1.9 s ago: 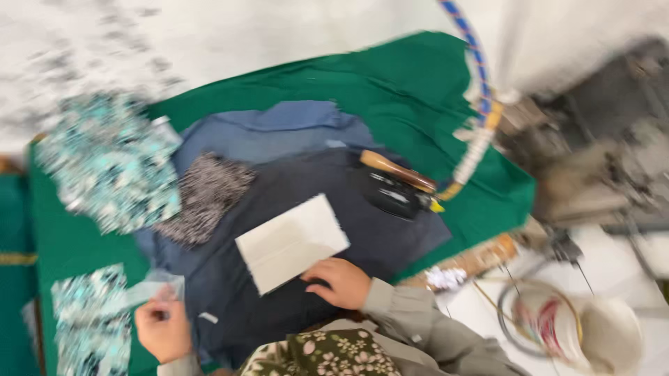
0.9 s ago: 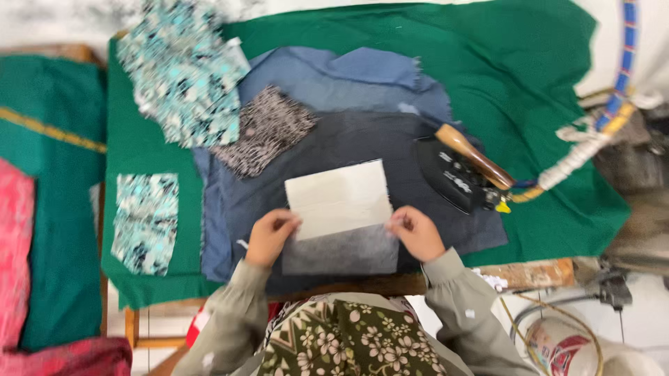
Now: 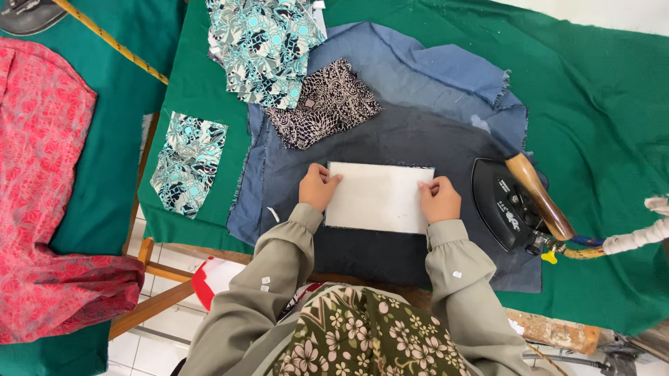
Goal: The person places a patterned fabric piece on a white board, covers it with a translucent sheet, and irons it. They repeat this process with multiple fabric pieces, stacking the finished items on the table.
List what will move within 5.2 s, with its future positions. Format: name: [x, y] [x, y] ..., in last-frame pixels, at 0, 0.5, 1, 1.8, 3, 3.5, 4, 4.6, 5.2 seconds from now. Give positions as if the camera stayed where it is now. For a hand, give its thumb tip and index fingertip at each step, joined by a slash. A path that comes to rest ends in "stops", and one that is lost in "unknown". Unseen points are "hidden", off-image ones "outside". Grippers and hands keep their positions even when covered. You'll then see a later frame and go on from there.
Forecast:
teal patterned fabric piece: [189, 163] [189, 163] [173, 160] [176, 153] [378, 201] [380, 198] [344, 264] stops
left hand: [340, 177]/[325, 175] [211, 177]/[188, 179] [181, 178]/[164, 186] [249, 181]/[242, 170] [337, 185]/[329, 180] [340, 184]/[330, 184] [326, 254]/[335, 252] [334, 235]/[342, 219] [333, 236]/[340, 221]
right hand: [421, 184]/[429, 189] [390, 207]/[401, 179] [388, 208]/[393, 191] [362, 229]/[368, 212] [422, 188]/[434, 174] [422, 182]/[435, 174] [424, 299]/[413, 288] [408, 241]/[408, 232] [414, 240]/[417, 235]

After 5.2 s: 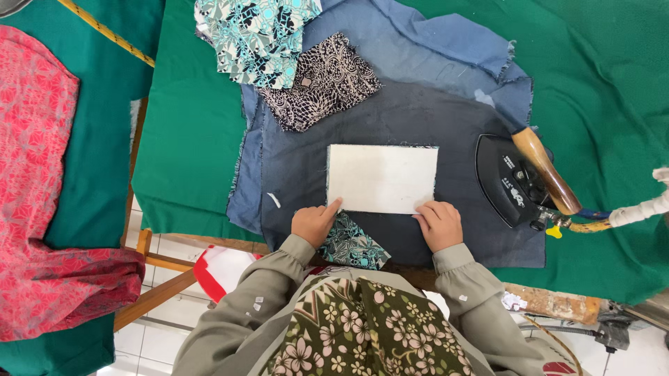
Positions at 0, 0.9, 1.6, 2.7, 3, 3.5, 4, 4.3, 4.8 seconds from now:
teal patterned fabric piece: [351, 244] [369, 235] [380, 178] [378, 171] stops
black iron with wooden handle: [521, 181] [521, 181] [521, 181] [521, 181] [521, 181] [521, 181] [516, 170] [482, 185] [377, 174]
left hand: [334, 214]/[340, 199] [340, 230]/[343, 221] [333, 153]/[328, 154] [332, 162]/[316, 148] [336, 162]/[325, 142] [370, 183]/[371, 155] [288, 194]/[300, 163] [248, 165]/[231, 138] [247, 167]/[234, 146]
right hand: [415, 216]/[418, 210] [386, 253]/[387, 239] [422, 159]/[429, 159] [421, 160]/[440, 155] [416, 164]/[433, 143] [397, 183]/[418, 152] [515, 159]/[539, 150] [503, 169]/[521, 162] [396, 156]/[400, 139]

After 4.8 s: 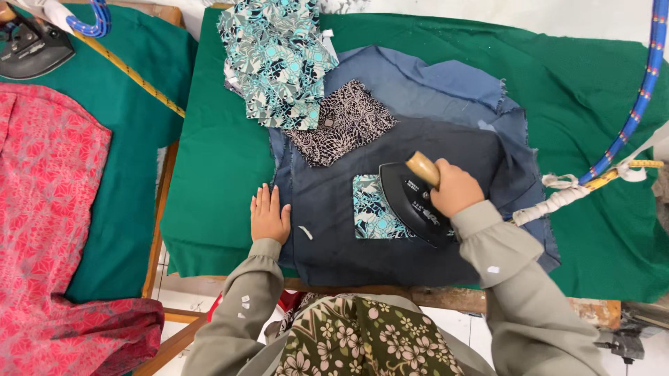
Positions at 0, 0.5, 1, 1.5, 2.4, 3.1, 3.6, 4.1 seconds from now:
black iron with wooden handle: [420, 203] [414, 206] [412, 205] [451, 190] [424, 220] [383, 198] [376, 186] [395, 203]
left hand: [287, 206]/[274, 188] [280, 208]/[260, 191] [280, 208]/[261, 190] [282, 208]/[264, 189] [280, 206]/[260, 190] [275, 209]/[255, 194] [273, 212]/[252, 197] [268, 212]/[242, 200]
right hand: [434, 186]/[436, 171] [424, 193]/[424, 182] [422, 190]/[422, 182] [459, 181]/[465, 167] [434, 212]/[434, 205] [385, 186]/[381, 179] [379, 175]/[374, 168] [399, 190]/[397, 187]

